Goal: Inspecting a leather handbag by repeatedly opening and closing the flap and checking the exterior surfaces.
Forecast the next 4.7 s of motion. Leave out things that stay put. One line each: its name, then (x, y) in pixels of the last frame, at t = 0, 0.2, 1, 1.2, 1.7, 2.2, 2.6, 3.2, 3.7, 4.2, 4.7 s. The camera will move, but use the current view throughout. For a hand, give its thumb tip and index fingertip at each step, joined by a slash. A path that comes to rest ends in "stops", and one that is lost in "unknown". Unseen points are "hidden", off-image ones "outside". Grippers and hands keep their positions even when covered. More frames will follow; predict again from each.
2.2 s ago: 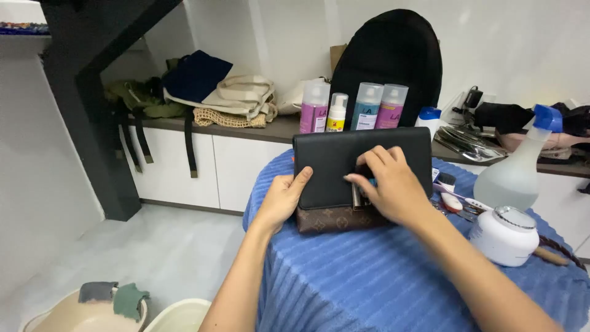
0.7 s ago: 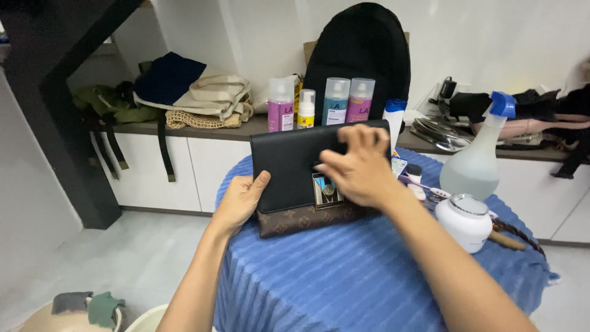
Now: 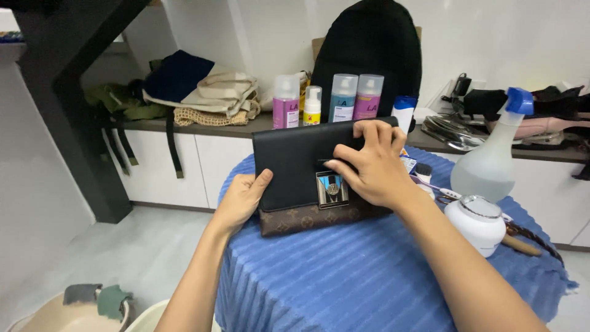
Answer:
right hand: (330, 161)/(344, 159) (313, 168)/(328, 161) (332, 167)/(347, 157) (347, 158)/(360, 162) (357, 152)/(355, 151) (372, 134)/(339, 166) (353, 140)/(322, 170) (318, 162)/(326, 169) (374, 144)/(366, 151) (366, 155)/(362, 153) (368, 150)/(365, 146)

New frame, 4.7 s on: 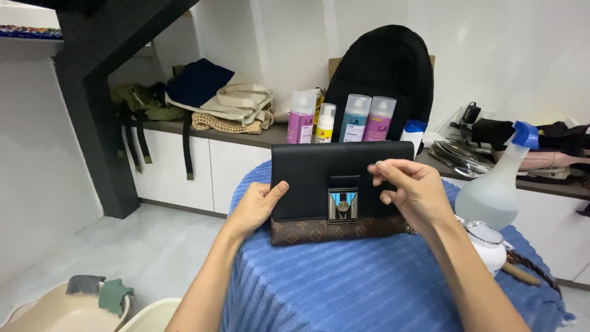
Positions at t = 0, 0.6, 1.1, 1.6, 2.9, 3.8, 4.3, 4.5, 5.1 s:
black and brown leather handbag: (341, 193) (340, 191) (336, 192) (333, 191) (325, 188) (336, 206) (334, 208) (333, 206) (336, 201)
left hand: (277, 184)/(282, 203) (286, 183)/(286, 203) (287, 183)/(282, 206) (287, 183)/(283, 206) (286, 185)/(278, 209) (278, 186)/(257, 201) (276, 188)/(255, 204) (276, 187)/(266, 207) (281, 186)/(283, 203)
right hand: (379, 167)/(377, 163) (363, 181)/(365, 164) (319, 175)/(310, 165) (320, 185)/(315, 182) (277, 198)/(312, 159) (336, 215)/(330, 214) (380, 183)/(365, 184) (317, 206)/(324, 181) (271, 249)/(319, 193)

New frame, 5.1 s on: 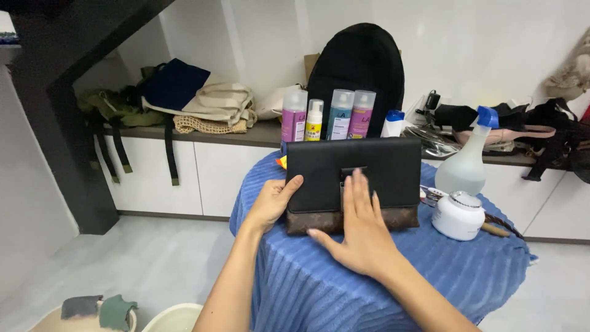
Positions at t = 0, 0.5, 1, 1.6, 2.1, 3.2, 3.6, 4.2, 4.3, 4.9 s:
right hand: (311, 235)/(348, 180) (344, 214)/(366, 167) (396, 170)/(425, 145) (331, 208)/(333, 163) (321, 233)/(316, 181) (341, 174)/(345, 171) (357, 145)/(367, 147) (366, 184)/(367, 180) (369, 190)/(381, 198) (334, 180)/(346, 137)

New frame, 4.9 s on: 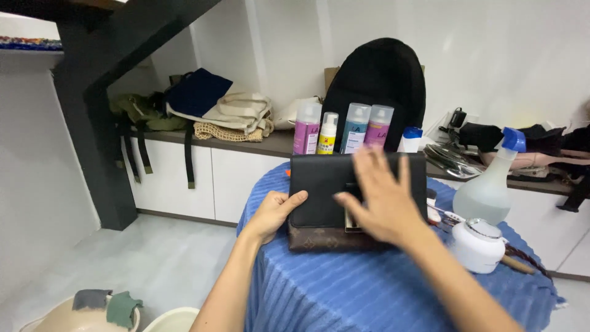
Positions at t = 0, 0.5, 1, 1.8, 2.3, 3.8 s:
left hand: (303, 194)/(303, 210) (307, 196)/(307, 210) (313, 206)/(311, 210) (315, 210)/(313, 213) (313, 207)/(312, 211) (312, 205)/(316, 209)
right hand: (337, 195)/(352, 153) (331, 202)/(337, 163) (327, 182)/(351, 159) (341, 208)/(379, 162) (329, 222)/(353, 170) (479, 225)/(495, 229)

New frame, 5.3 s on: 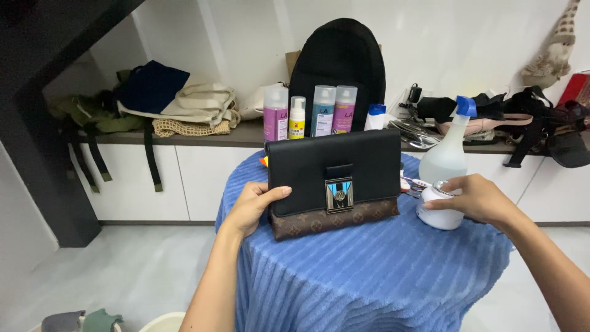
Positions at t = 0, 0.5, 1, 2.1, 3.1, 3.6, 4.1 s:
left hand: (289, 191)/(291, 196) (289, 192)/(292, 194) (288, 191)/(292, 194) (290, 192)/(290, 191) (290, 192)/(290, 188) (289, 188)/(289, 185) (279, 176)/(287, 167)
right hand: (423, 205)/(436, 200) (440, 180)/(438, 178) (393, 167)/(392, 165) (300, 168)/(314, 169) (311, 165)/(305, 167) (313, 164)/(307, 166) (286, 207)/(281, 162)

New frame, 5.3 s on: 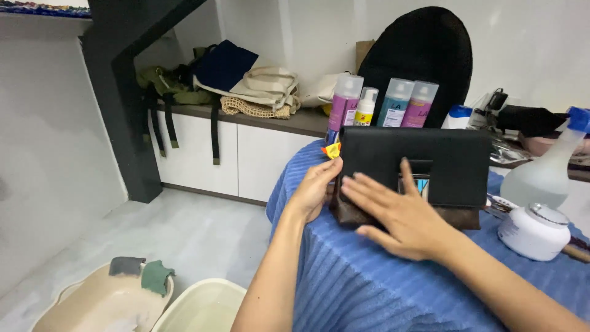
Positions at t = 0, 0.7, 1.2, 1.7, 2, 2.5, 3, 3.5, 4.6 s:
left hand: (341, 163)/(347, 164) (339, 158)/(349, 160) (340, 160)/(349, 160) (336, 160)/(346, 161) (339, 163)/(348, 162) (339, 164)/(349, 163) (337, 163)/(349, 165) (337, 168)/(346, 165) (333, 170)/(339, 174)
right hand: (355, 230)/(342, 189) (351, 225)/(343, 177) (367, 206)/(374, 152) (353, 209)/(356, 157) (359, 240)/(345, 198) (366, 208)/(371, 157) (337, 206)/(374, 137) (390, 137)/(384, 134) (340, 169)/(357, 135)

